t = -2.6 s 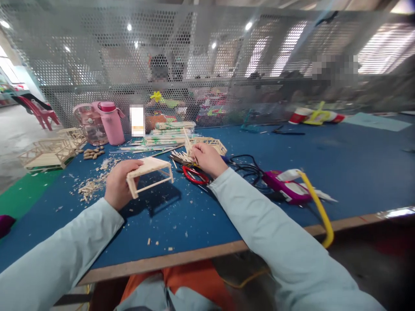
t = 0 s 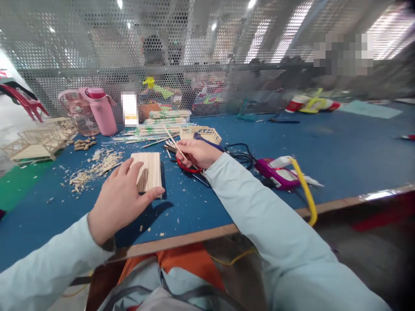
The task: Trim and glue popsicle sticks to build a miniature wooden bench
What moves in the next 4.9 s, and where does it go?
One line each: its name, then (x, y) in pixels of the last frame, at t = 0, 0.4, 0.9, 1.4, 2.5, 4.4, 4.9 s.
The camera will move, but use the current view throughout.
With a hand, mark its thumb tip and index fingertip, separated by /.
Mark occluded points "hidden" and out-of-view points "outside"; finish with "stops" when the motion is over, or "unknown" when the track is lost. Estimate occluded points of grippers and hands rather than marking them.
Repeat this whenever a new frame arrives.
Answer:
miniature wooden stick bench: (147, 173) (148, 169) (139, 171) (142, 165) stops
thin wooden stick: (178, 148) (174, 149) (161, 149) (143, 170) (145, 170) (162, 152) (116, 189)
left hand: (159, 186)/(143, 163) (141, 186)/(148, 164) (113, 159)/(112, 160) (131, 181)/(127, 164) (129, 174)/(127, 171) unknown
right hand: (176, 147)/(179, 150) (174, 152)/(173, 146) (170, 157)/(170, 157) (155, 167)/(155, 169) (162, 172)/(163, 168) (171, 152)/(170, 154) (150, 169)/(150, 171)

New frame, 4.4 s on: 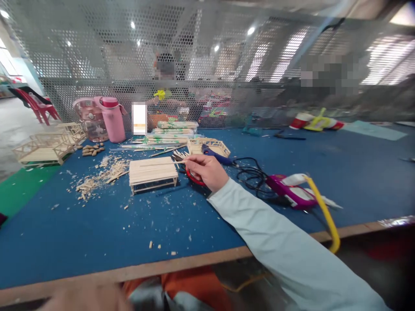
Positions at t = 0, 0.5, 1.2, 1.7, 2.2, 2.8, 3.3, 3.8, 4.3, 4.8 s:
miniature wooden stick bench: (153, 173) (153, 173) (155, 171) (156, 166) (153, 155) (140, 156) (156, 165) (157, 181) (156, 174) (153, 170)
thin wooden stick: (174, 162) (127, 199) (159, 160) (166, 150) (170, 144) hidden hidden hidden hidden hidden
right hand: (184, 163)/(181, 164) (163, 179)/(162, 181) (181, 163)/(180, 164) (186, 156)/(184, 156) (191, 150)/(191, 151) (203, 152)/(202, 151) (177, 161)/(173, 160) (180, 164)/(169, 154) (175, 161)/(178, 149) (174, 172)/(171, 161)

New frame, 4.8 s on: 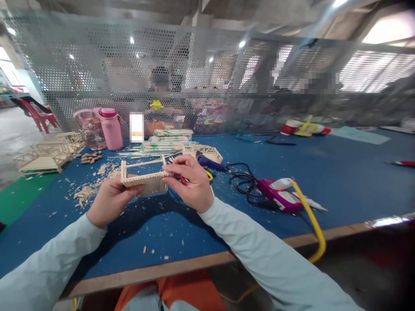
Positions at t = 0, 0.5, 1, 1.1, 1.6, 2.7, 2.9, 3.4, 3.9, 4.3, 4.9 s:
miniature wooden stick bench: (145, 177) (144, 175) (139, 174) (134, 172) (134, 176) (138, 183) (138, 184) (141, 184) (143, 186) (146, 187) (147, 188)
scissors with red and yellow handles: (198, 177) (198, 177) (198, 177) (198, 177) (190, 177) (183, 187) (183, 187) (169, 187) (165, 188) (164, 188) (159, 187)
left hand: (146, 188)/(148, 185) (141, 184)/(145, 180) (137, 182)/(139, 177) (134, 175)/(134, 170) (129, 169)/(131, 166) (132, 181)/(134, 180) (132, 182)/(134, 181) (137, 186)/(140, 184) (139, 189)/(143, 186) (141, 191)/(145, 187) (143, 194)/(146, 189)
right hand: (165, 178)/(162, 169) (176, 177)/(160, 169) (186, 168)/(171, 149) (193, 166)/(185, 153) (195, 181)/(189, 165) (187, 206)/(187, 184) (188, 203)/(189, 184) (180, 208)/(181, 182) (176, 210)/(178, 184) (177, 209)/(178, 185) (172, 210)/(175, 182)

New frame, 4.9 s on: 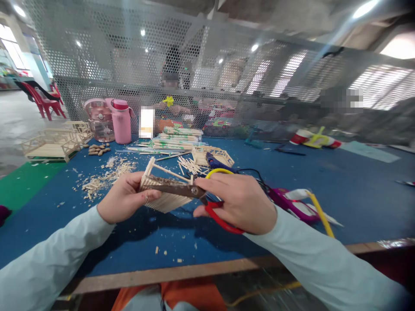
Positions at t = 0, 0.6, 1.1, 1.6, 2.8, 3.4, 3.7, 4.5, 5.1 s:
miniature wooden stick bench: (166, 188) (166, 187) (166, 188) (166, 188) (166, 179) (149, 156) (163, 163) (178, 166) (163, 177)
scissors with red and yellow handles: (200, 193) (200, 192) (199, 192) (199, 192) (197, 168) (224, 158) (208, 164) (223, 164) (203, 176)
left hand: (161, 194)/(165, 189) (162, 194)/(164, 190) (161, 192)/(164, 189) (163, 195)/(166, 189) (142, 160)/(138, 154) (131, 153)/(126, 151) (149, 167)/(146, 167) (138, 160)/(135, 166) (159, 182)/(156, 173)
right hand: (193, 214)/(194, 184) (195, 214)/(200, 189) (192, 217)/(197, 186) (195, 215)/(199, 190) (188, 179)/(185, 165) (198, 158)/(202, 155) (180, 172)/(190, 161) (193, 168)/(203, 157) (178, 183)/(187, 172)

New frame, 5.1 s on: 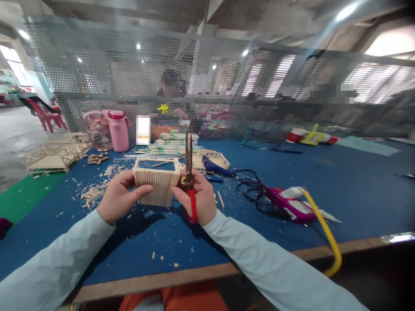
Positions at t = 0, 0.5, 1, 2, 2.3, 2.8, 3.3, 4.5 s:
miniature wooden stick bench: (156, 181) (151, 186) (155, 187) (159, 191) stops
scissors with red and yellow handles: (189, 179) (195, 176) (200, 190) (195, 192) stops
left hand: (153, 187)/(150, 178) (150, 184)/(151, 180) (157, 197)/(156, 190) (158, 200)/(159, 198) (159, 201)/(159, 203) stops
right hand: (171, 187)/(179, 176) (184, 191)/(186, 173) (199, 216)/(194, 184) (195, 219)/(191, 186) (196, 215)/(194, 187) (193, 216)/(194, 186) (192, 213)/(192, 185) (194, 213)/(196, 189)

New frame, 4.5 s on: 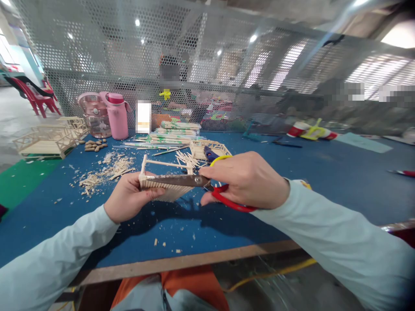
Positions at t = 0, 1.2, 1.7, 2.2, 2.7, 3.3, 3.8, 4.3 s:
miniature wooden stick bench: (166, 180) (155, 177) stops
scissors with red and yellow handles: (203, 181) (216, 170) (215, 173) (211, 171) (209, 167) (205, 166) (191, 166) (194, 165)
left hand: (166, 191)/(165, 191) (156, 174)/(157, 170) stops
right hand: (201, 203)/(202, 179) (212, 199)/(208, 165) (212, 195)/(208, 168) (209, 192)/(205, 168) (210, 184)/(205, 166) (204, 183)/(199, 165) (191, 189)/(186, 164) (197, 190)/(187, 161)

